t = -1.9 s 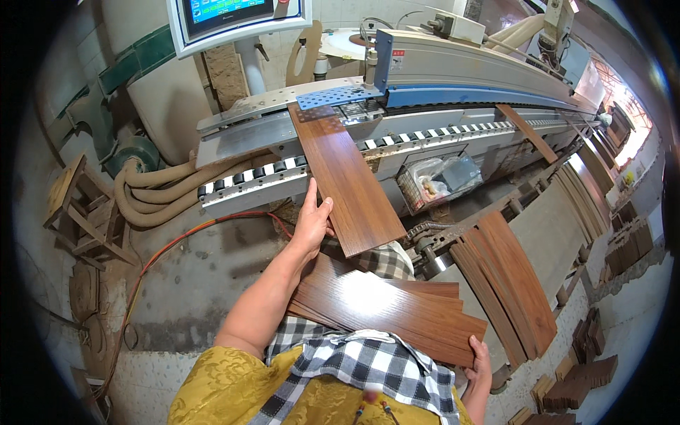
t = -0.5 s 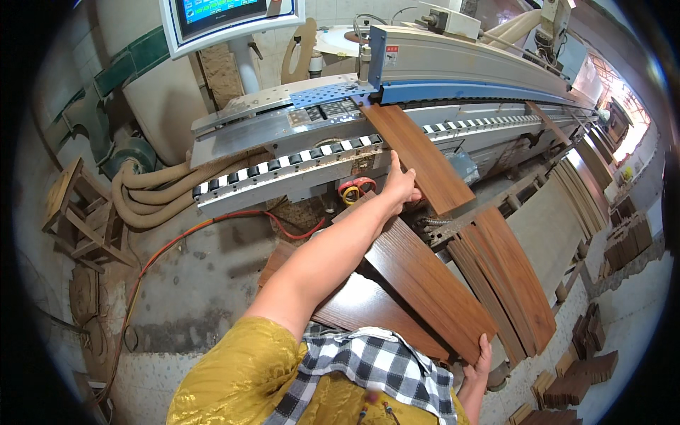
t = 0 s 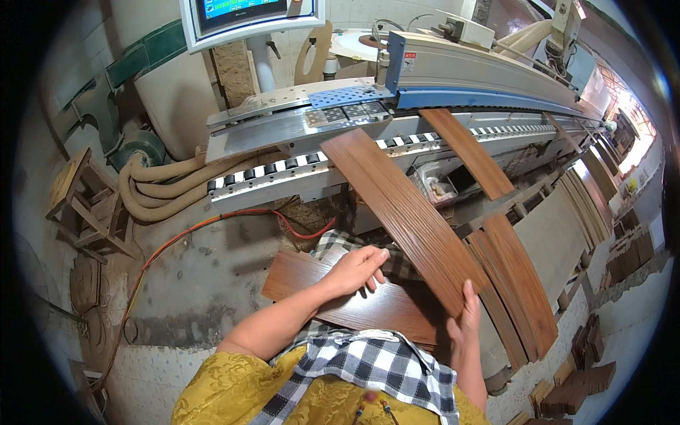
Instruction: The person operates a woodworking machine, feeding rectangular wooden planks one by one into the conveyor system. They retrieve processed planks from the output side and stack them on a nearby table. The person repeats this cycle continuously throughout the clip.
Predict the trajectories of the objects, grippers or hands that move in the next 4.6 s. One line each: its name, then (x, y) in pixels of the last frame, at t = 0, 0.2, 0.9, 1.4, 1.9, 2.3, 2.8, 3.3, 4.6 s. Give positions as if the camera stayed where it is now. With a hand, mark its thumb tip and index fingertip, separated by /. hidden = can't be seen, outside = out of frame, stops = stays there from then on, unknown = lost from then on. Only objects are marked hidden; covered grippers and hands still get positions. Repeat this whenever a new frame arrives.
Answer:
brown wood-grain plank: (409, 218) (382, 194) (360, 176) (361, 176) (361, 176) (364, 174) (367, 175) (416, 162) (499, 142)
brown wood-grain plank: (356, 297) (356, 297) (356, 297) (375, 306) (372, 304) (389, 304) (409, 312) (421, 316) (327, 182)
left hand: (385, 252)/(384, 260) (369, 228)/(371, 225) (355, 202)/(330, 181) (354, 201)/(329, 181) (353, 201)/(329, 181) (351, 200)/(331, 180) (354, 197)/(336, 179) (411, 182)/(389, 165) (315, 194)/(297, 177)
right hand: (469, 283)/(460, 275) (426, 256)/(411, 253) (452, 318)/(472, 303) (459, 308)/(472, 295) (446, 284)/(454, 267) (482, 295)/(485, 284) (482, 342)/(474, 337) (493, 345)/(483, 340) (409, 278)/(416, 259)

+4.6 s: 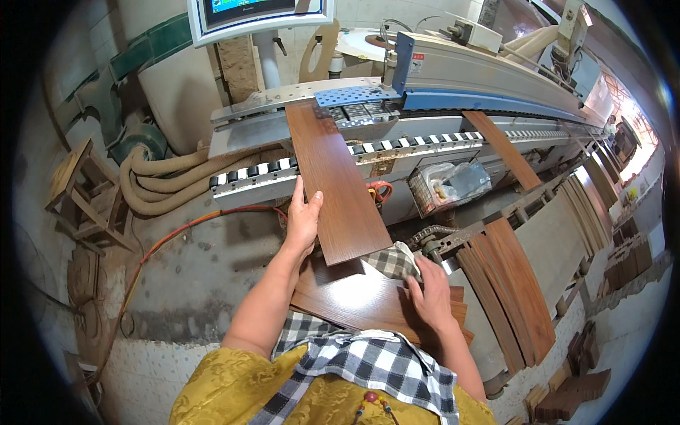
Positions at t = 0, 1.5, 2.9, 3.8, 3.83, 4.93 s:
brown wood-grain plank: (333, 182) (349, 180) (567, 131) stops
brown wood-grain plank: (372, 305) (383, 307) (417, 236) (345, 181) (346, 181) (356, 179)
brown wood-grain plank: hidden hidden hidden (364, 300) (364, 300) (402, 321)
left hand: (320, 193)/(301, 175) (327, 190)/(314, 172) (395, 277)/(400, 282) (332, 205)/(314, 185) (332, 205)/(315, 185) (340, 202)/(326, 182)
right hand: (411, 280)/(418, 261) (472, 333)/(465, 334) (489, 302)/(475, 293) (394, 293)/(402, 273) (396, 297)/(405, 278) (479, 354)/(474, 347)

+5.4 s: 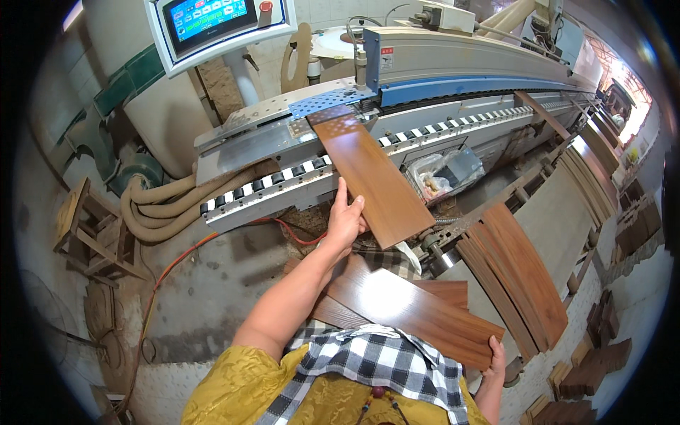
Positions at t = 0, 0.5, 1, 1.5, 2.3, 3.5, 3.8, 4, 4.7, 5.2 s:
brown wood-grain plank: (372, 177) (422, 157) (550, 116) stops
brown wood-grain plank: (414, 311) (436, 291) (386, 213) (311, 197) (317, 193) (322, 193) (339, 190) (364, 181) (461, 145) (461, 145)
brown wood-grain plank: hidden hidden hidden (344, 318) (344, 318) (389, 314) (396, 315) (403, 314) (416, 311) (358, 216)
left hand: (362, 197)/(344, 180) (417, 175)/(395, 161) (377, 258)/(380, 256) (307, 222)/(287, 208) (310, 217)/(294, 199) (313, 216)/(297, 197) (331, 210)/(312, 191) (357, 199)/(337, 182) (419, 238)/(425, 236) (375, 252)/(378, 250)
right hand: (493, 338)/(486, 330) (500, 331)/(494, 323) (462, 267)/(451, 260) (385, 280)/(379, 271) (463, 331)/(486, 318) (484, 333)/(481, 338) (492, 326)/(485, 329) (492, 322)/(483, 322) (497, 324)/(487, 318) (436, 263)/(422, 259)

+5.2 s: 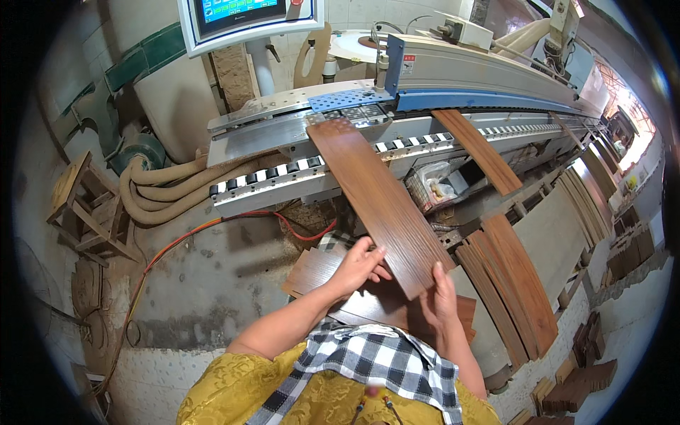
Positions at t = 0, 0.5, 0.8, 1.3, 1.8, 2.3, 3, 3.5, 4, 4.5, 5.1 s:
brown wood-grain plank: (380, 205) (337, 184) (341, 183) (343, 182) (346, 182) (358, 180) (426, 164) (555, 128) stops
brown wood-grain plank: hidden (386, 300) (390, 302) (402, 305) (405, 305) (405, 308) (419, 310) (415, 255) (354, 192) (343, 181) (352, 180)
left hand: (382, 248)/(384, 247) (325, 214)/(312, 195) (327, 213)/(310, 193) (326, 213)/(312, 194) (327, 213)/(310, 193) (335, 211)/(318, 190) (416, 186)/(392, 169) (412, 289)/(410, 298) (346, 222)/(350, 223) (331, 211)/(311, 192) (331, 210)/(316, 190)
right hand: (439, 264)/(425, 259) (436, 294)/(444, 278) (439, 324)/(451, 306) (479, 333)/(478, 332) (490, 329)/(482, 328) (486, 331)/(476, 330) (487, 335)/(477, 330) (490, 311)/(479, 302) (401, 263)/(383, 270) (464, 321)/(476, 313) (464, 343)/(461, 337)

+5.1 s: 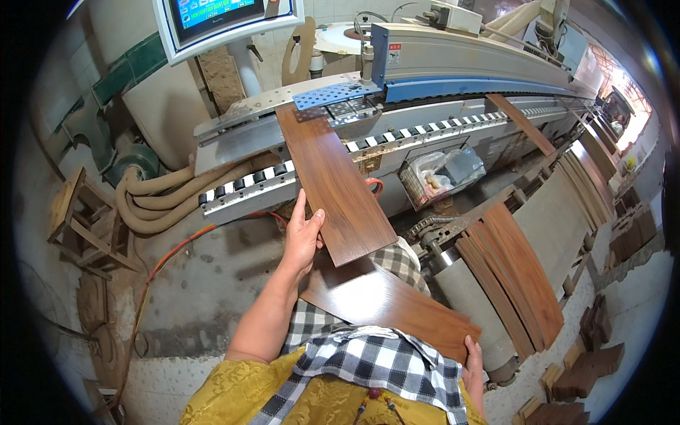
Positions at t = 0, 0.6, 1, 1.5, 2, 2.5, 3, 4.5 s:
brown wood-grain plank: (334, 184) (352, 182) (374, 175) (413, 161) (490, 131) stops
brown wood-grain plank: (388, 310) (388, 309) (392, 309) (392, 303) (389, 299) (375, 298) (382, 257) (327, 185)
left hand: (322, 211)/(306, 191) (329, 208)/(311, 188) (346, 201)/(326, 183) (397, 183)/(373, 166) (349, 210)/(339, 187) (295, 273)/(294, 264) (312, 210)/(306, 201) (312, 203)/(299, 183)
right hand: (468, 337)/(465, 330) (466, 336)/(461, 329) (468, 335)/(463, 329) (450, 336)/(465, 317) (451, 338)/(468, 322) (459, 329)/(464, 316) (464, 309)/(460, 302) (494, 330)/(494, 328)

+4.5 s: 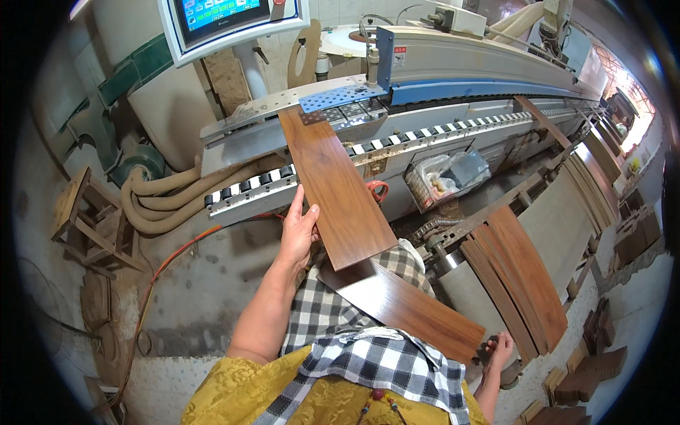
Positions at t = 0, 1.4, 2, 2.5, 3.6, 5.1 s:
brown wood-grain plank: (334, 188) (438, 161) (485, 145) stops
brown wood-grain plank: (404, 308) (433, 300) (385, 208) (329, 189) (329, 188) (425, 164)
left hand: (318, 206)/(305, 186) (418, 172)/(401, 155) (380, 247)/(385, 251) (314, 216)/(318, 214) (313, 215)/(299, 195) (419, 173)/(404, 156)
right hand: (498, 333)/(498, 331) (482, 343)/(479, 332) (445, 266)/(434, 257) (396, 278)/(381, 281) (408, 306)/(404, 303) (425, 311)/(419, 307)

